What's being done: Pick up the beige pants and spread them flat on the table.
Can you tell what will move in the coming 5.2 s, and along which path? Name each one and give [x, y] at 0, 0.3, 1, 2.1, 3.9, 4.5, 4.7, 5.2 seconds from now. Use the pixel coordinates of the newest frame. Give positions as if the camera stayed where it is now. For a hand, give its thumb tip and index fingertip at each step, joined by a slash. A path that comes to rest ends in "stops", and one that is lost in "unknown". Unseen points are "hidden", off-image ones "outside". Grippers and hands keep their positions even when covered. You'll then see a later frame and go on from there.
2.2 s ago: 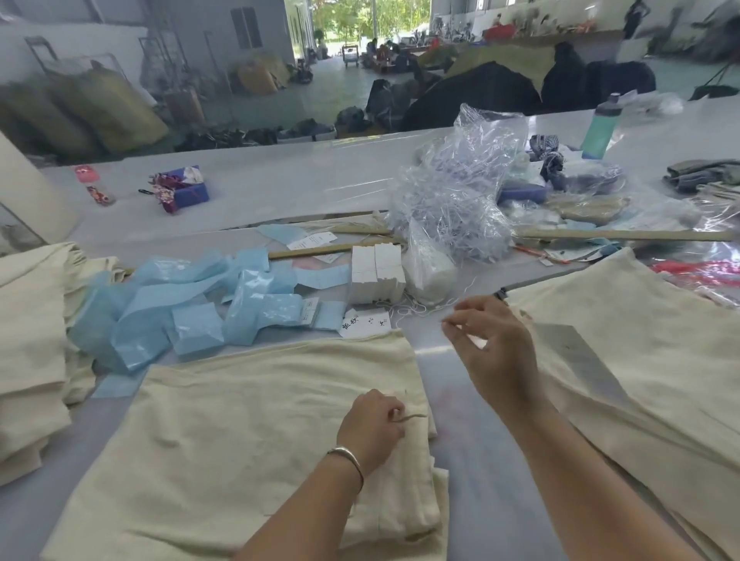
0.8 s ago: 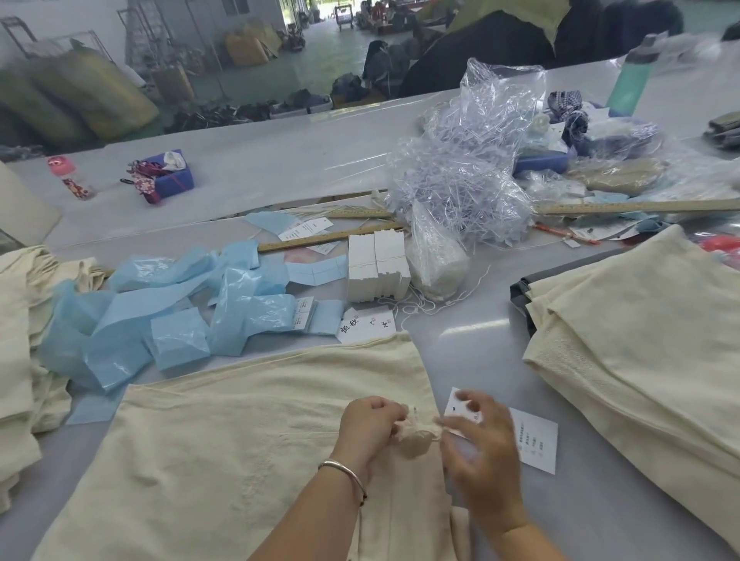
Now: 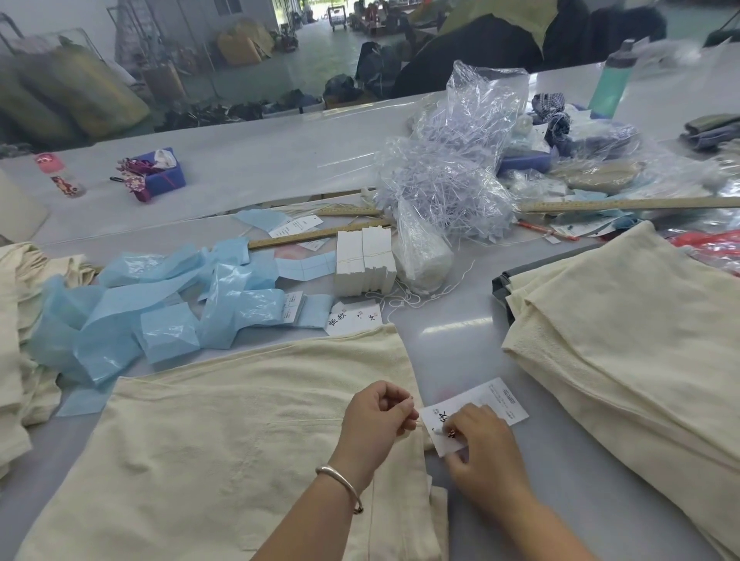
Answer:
beige pants: [243, 451] [243, 451] [243, 451] [243, 451] hidden hidden outside outside
white hang tag: [474, 414] [476, 413] [449, 425] [458, 420] hidden hidden hidden outside
left hand: [409, 402]/[411, 403] [411, 412]/[415, 415] [428, 397]/[430, 413] [383, 418]/[373, 414] unknown
right hand: [453, 453]/[449, 440] [432, 422]/[431, 423] [439, 407]/[437, 405] [421, 408]/[431, 398] unknown

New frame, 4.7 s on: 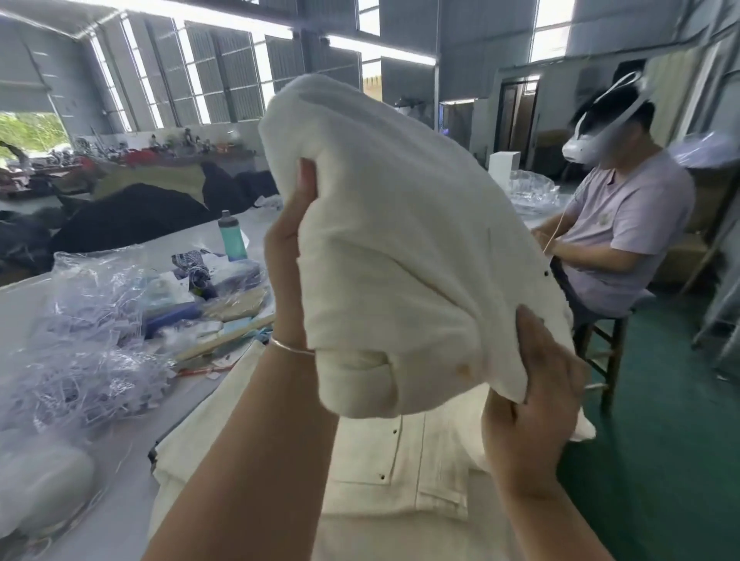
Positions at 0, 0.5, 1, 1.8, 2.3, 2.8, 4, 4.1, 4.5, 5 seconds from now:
beige pants: [407, 347] [341, 428] [206, 489] stops

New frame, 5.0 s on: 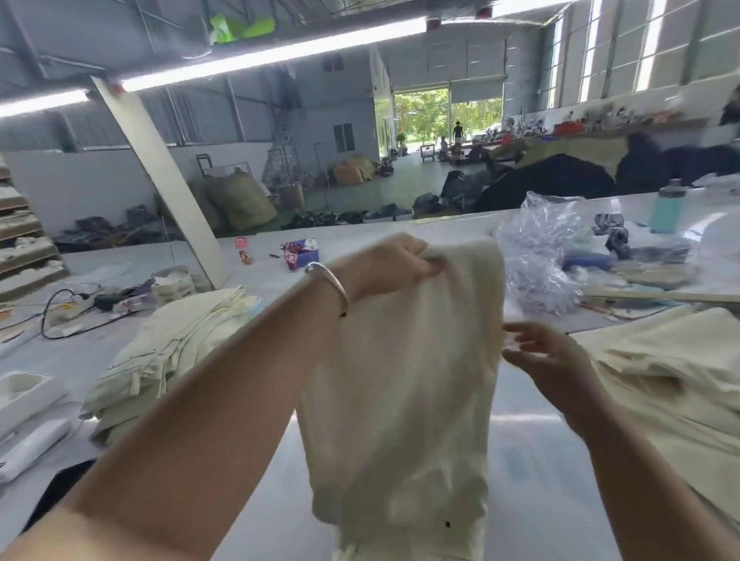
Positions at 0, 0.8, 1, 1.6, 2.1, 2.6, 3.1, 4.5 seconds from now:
beige pants: [405, 387] [370, 449] [366, 446] [354, 435] [365, 413] [376, 409] [379, 411] [351, 346]
left hand: [446, 267]/[434, 279] [264, 412]/[264, 426] [261, 419]/[261, 424] [405, 447]/[408, 445] [452, 433]/[450, 447] [469, 447]/[472, 442] [471, 439]/[473, 424] [335, 385]/[346, 376]
right hand: [504, 352]/[500, 331] [422, 444]/[432, 424] [433, 444]/[440, 427] [473, 439]/[481, 423] [450, 448]/[448, 445] [460, 430]/[481, 443] [481, 426]/[478, 427] [382, 326]/[402, 316]

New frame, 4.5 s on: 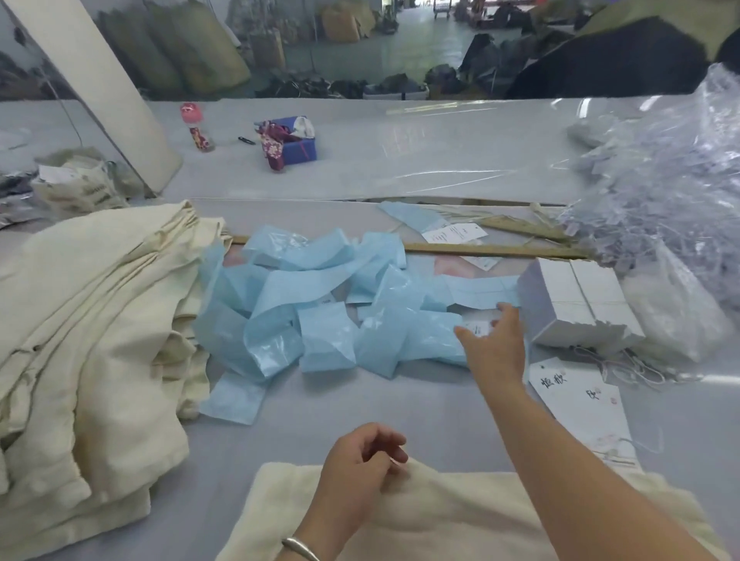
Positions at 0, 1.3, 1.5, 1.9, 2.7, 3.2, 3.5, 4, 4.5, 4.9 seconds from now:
blue strip of sticker labels: [434, 335] [427, 356] [431, 343] [420, 338] [419, 335] [448, 357] [451, 357] [432, 335] [415, 339] [423, 364]
left hand: [377, 465]/[402, 450] [412, 368]/[412, 372] [427, 370]/[419, 378] [345, 384]/[354, 361] [364, 339]/[374, 352] [425, 331]/[423, 340] [424, 330]/[418, 336] [453, 353]/[441, 337] [450, 392]/[452, 364] [411, 369]/[397, 356]
right hand: [458, 327]/[494, 306] [409, 383]/[428, 368] [447, 359]/[465, 321] [343, 341]/[348, 299] [422, 308]/[420, 337] [465, 326]/[451, 327] [463, 328]/[448, 326] [465, 307]/[449, 334] [433, 340]/[444, 346] [452, 374]/[450, 363]

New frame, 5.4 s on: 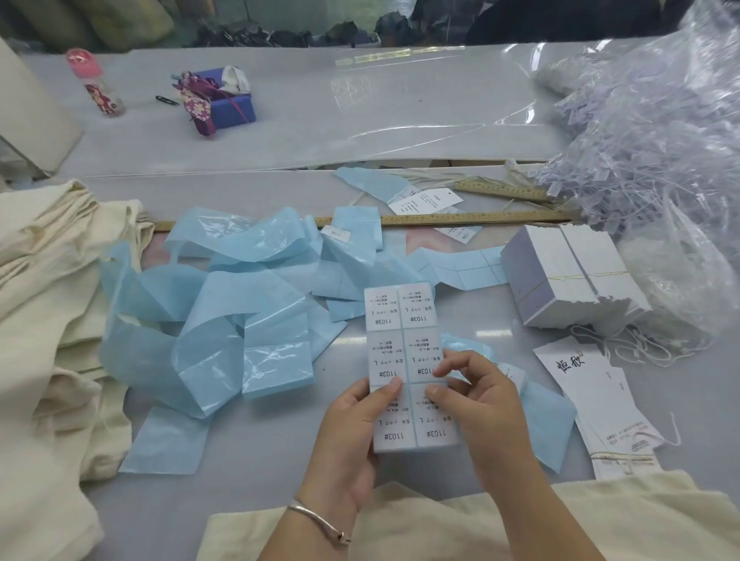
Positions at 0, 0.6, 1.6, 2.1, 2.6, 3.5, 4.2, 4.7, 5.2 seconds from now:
white hang tag: [597, 399] [597, 399] [597, 399] [597, 399] [597, 399] [597, 399] [588, 381] outside outside
blue strip of sticker labels: [407, 367] [413, 362] [402, 361] [400, 360] [368, 358] [367, 385] stops
small white size sticker: [430, 359] [433, 392] [432, 393] [441, 410] [520, 436] outside [692, 498] [689, 543] outside
left hand: [406, 386]/[408, 375] [394, 362]/[413, 362] [384, 372]/[393, 356] [380, 369]/[394, 351] [421, 403]/[403, 376] outside [681, 505]/[703, 481] [665, 531]/[700, 531] outside
right hand: [425, 391]/[439, 378] [404, 398]/[404, 358] [397, 386]/[396, 380] [399, 409]/[399, 406] [558, 420]/[541, 415] outside [576, 400]/[610, 366] outside outside

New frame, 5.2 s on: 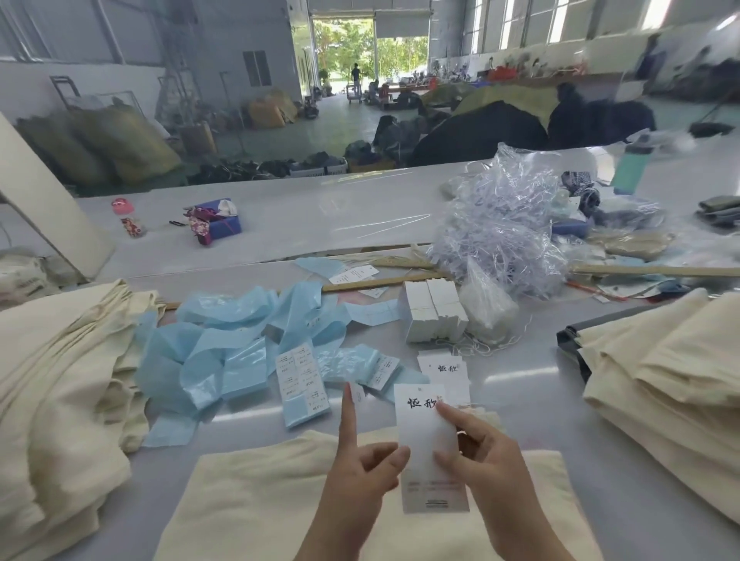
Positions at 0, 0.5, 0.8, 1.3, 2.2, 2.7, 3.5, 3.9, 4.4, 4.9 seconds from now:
white hang tag: [430, 448] [414, 495] [413, 495] [396, 486] [419, 492] [415, 483] [440, 436] [410, 446] [419, 440] [390, 495]
small white size sticker: [353, 392] [319, 408] [338, 454] [390, 480] [423, 482] [414, 475] [440, 437] [409, 445] [418, 439] [390, 495]
thin white tag string: hidden hidden hidden hidden hidden hidden [501, 399] [485, 402] [489, 377] [443, 432]
left hand: [411, 447]/[351, 379] [382, 478]/[320, 405] [364, 469]/[356, 457] [403, 499]/[398, 461] [417, 524]/[375, 423] [424, 516]/[415, 476] [439, 446]/[441, 439] [400, 430]/[402, 440] [413, 425]/[414, 430] [397, 463]/[379, 430]
right hand: [433, 461]/[435, 410] [420, 516]/[413, 462] [421, 552]/[411, 452] [398, 546]/[399, 440] [425, 474]/[428, 428] [417, 441]/[421, 425] [478, 439]/[474, 418] [490, 403]/[487, 396] [482, 375]/[476, 365] [438, 420]/[441, 412]

